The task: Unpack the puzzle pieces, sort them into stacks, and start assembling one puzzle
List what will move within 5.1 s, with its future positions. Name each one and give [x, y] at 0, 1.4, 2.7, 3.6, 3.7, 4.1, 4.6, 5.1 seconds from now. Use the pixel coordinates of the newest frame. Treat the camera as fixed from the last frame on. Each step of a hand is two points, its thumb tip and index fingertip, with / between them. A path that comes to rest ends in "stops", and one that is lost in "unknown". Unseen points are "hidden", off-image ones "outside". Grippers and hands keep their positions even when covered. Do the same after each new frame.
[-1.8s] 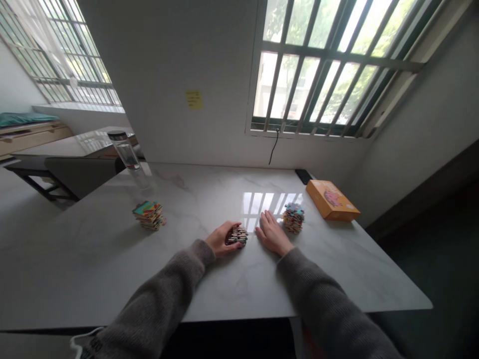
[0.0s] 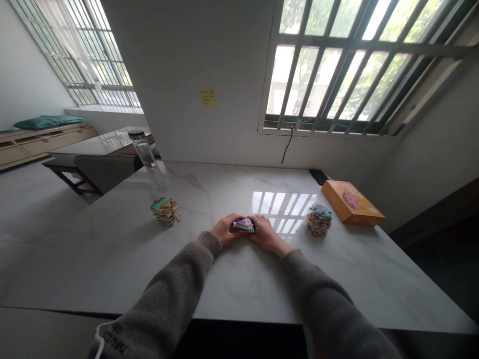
pile of dark multicolored puzzle pieces: [243, 225] [245, 230] [245, 215] stops
pink-purple puzzle piece: hidden hidden [232, 216] [228, 210] [229, 210] [245, 232] [245, 243] [244, 243]
left hand: [246, 233]/[246, 219] [240, 234]/[246, 220] [233, 224]/[232, 205] [228, 216]/[225, 214] [230, 216]/[227, 214] [243, 241]/[243, 234] [243, 252]/[243, 240] [241, 249]/[244, 239]
right hand: [246, 235]/[246, 220] [251, 231]/[248, 218] [257, 226]/[257, 208] [249, 234]/[241, 224] [251, 228]/[245, 219] [249, 232]/[244, 227] [248, 236]/[244, 232] [266, 220]/[260, 216]

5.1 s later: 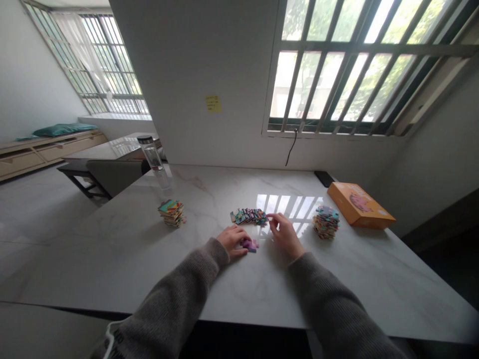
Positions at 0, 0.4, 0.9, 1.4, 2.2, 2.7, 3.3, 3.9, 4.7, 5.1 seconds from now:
pink-purple puzzle piece: [250, 244] [250, 246] [250, 246] [250, 246] [250, 246] [250, 246] [248, 245] [283, 230] stops
white and green puzzle piece: [235, 216] [234, 217] [229, 218] [231, 221] [254, 229] [251, 238] [229, 233] [250, 250] stops
turquoise patterned puzzle piece: hidden hidden hidden hidden hidden hidden [238, 218] [238, 218] [229, 225] [220, 248]
left hand: [246, 251]/[250, 241] [233, 223]/[232, 212] [231, 221]/[232, 215] [234, 225]/[236, 215] [249, 236]/[249, 227] [250, 247]/[254, 231] [233, 240]/[231, 227] [246, 244]/[243, 235] [225, 234]/[228, 227] [211, 255]/[217, 250]
right hand: [271, 222]/[265, 218] [271, 222]/[269, 212] [271, 222]/[269, 211] [270, 223]/[266, 213] [259, 227]/[258, 222] [255, 231]/[254, 218] [255, 246]/[251, 234] [288, 233]/[285, 231] [280, 233]/[273, 226] [268, 243]/[261, 243]

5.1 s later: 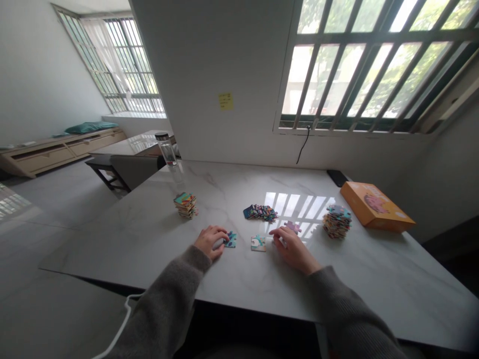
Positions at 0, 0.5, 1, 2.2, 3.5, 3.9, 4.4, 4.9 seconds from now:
indigo puzzle piece: [249, 212] [249, 212] [247, 212] [248, 215] [275, 212] stops
dark blue puzzle piece: hidden hidden hidden hidden [241, 209] [245, 208] [232, 207] [228, 209]
left hand: [221, 246]/[227, 241] [224, 230]/[227, 225] [229, 215]/[229, 212] [245, 223]/[246, 210] [240, 218]/[242, 214] [243, 219]/[244, 215] [231, 216]/[234, 212] [227, 211]/[231, 208]
right hand: [276, 238]/[270, 237] [270, 232]/[263, 230] [252, 217]/[247, 212] [248, 221]/[247, 210] [272, 213]/[274, 208] [252, 219]/[249, 208] [257, 218]/[252, 210] [258, 218]/[252, 214]

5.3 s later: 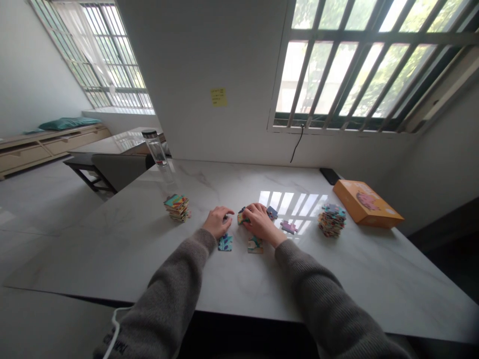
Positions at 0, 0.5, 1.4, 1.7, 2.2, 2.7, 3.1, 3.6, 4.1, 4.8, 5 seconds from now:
turquoise patterned puzzle piece: [225, 242] [225, 242] [225, 242] [225, 242] [225, 242] [229, 252] [226, 269] [226, 269] [226, 268] [224, 249] [223, 248]
yellow and green puzzle piece: [242, 216] [242, 216] [241, 215] [244, 216] [243, 219] [243, 222] [227, 237] [221, 245] [240, 238] [284, 264] [285, 263]
left hand: [231, 219]/[234, 215] [236, 225]/[238, 220] [245, 224]/[241, 207] [244, 225]/[242, 213] [225, 222]/[227, 218] [223, 252]/[227, 248] [224, 250]/[224, 232] [219, 252]/[223, 240] [226, 276]/[227, 254] [221, 255]/[227, 245] [220, 253]/[225, 242]
right hand: [245, 221]/[243, 218] [248, 221]/[244, 218] [247, 217]/[245, 209] [249, 213]/[249, 210] [249, 216]/[247, 214] [248, 219]/[246, 215] [234, 233]/[234, 230] [227, 242]/[229, 240] [248, 237]/[252, 236] [292, 264]/[297, 272] [287, 266]/[290, 256]

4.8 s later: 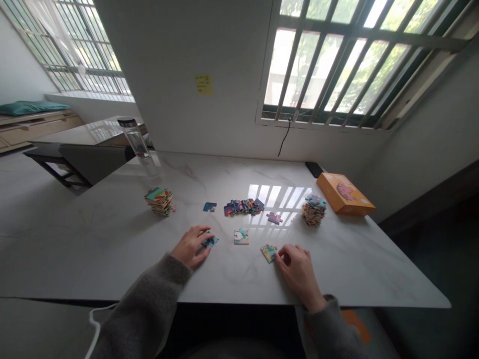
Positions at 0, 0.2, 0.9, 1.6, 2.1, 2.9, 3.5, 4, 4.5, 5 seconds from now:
yellow and green puzzle piece: [269, 252] [270, 252] [265, 244] [254, 222] [249, 222] [251, 230] [248, 233] stops
left hand: [207, 247]/[214, 238] [206, 245]/[212, 235] [232, 250]/[239, 238] [239, 244]/[241, 231] [235, 240]/[239, 228] [235, 238]/[239, 227] [236, 239]/[240, 227] [238, 238]/[243, 233] stops
right hand: [276, 252]/[280, 260] [272, 254]/[275, 245] [269, 250]/[262, 235] [259, 228]/[253, 221] [250, 230]/[246, 223] [258, 236]/[250, 222] [249, 238]/[243, 231] [249, 239]/[244, 233] stops

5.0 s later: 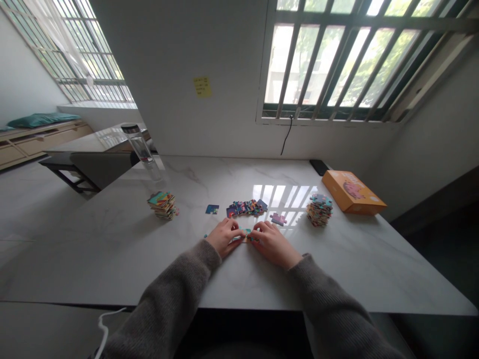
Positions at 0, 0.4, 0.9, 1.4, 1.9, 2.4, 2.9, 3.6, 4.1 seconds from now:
white and green puzzle piece: [241, 235] [242, 240] [247, 248] stops
indigo puzzle piece: [262, 205] [262, 205] [263, 207] [262, 207] [246, 224] [242, 229] stops
dark blue puzzle piece: [212, 208] [212, 208] [212, 208] [212, 208] [212, 208] [212, 209] [210, 207] [239, 211] [266, 210]
yellow and green puzzle piece: [251, 235] [255, 240] [261, 249] stops
left hand: [243, 239]/[245, 236] [245, 244]/[247, 242] [250, 253]/[254, 249] [250, 252]/[255, 248] [233, 229]/[236, 226] [210, 214]/[212, 203] [213, 211]/[214, 203] [234, 209]/[232, 209] [238, 232]/[243, 226]
right hand: [253, 241]/[247, 238] [263, 222]/[257, 218] [263, 209]/[264, 206] [260, 207]/[263, 205] [249, 227]/[246, 222] [249, 226]/[243, 220] [250, 222]/[243, 217] [242, 219]/[241, 205] [266, 215]/[266, 204]

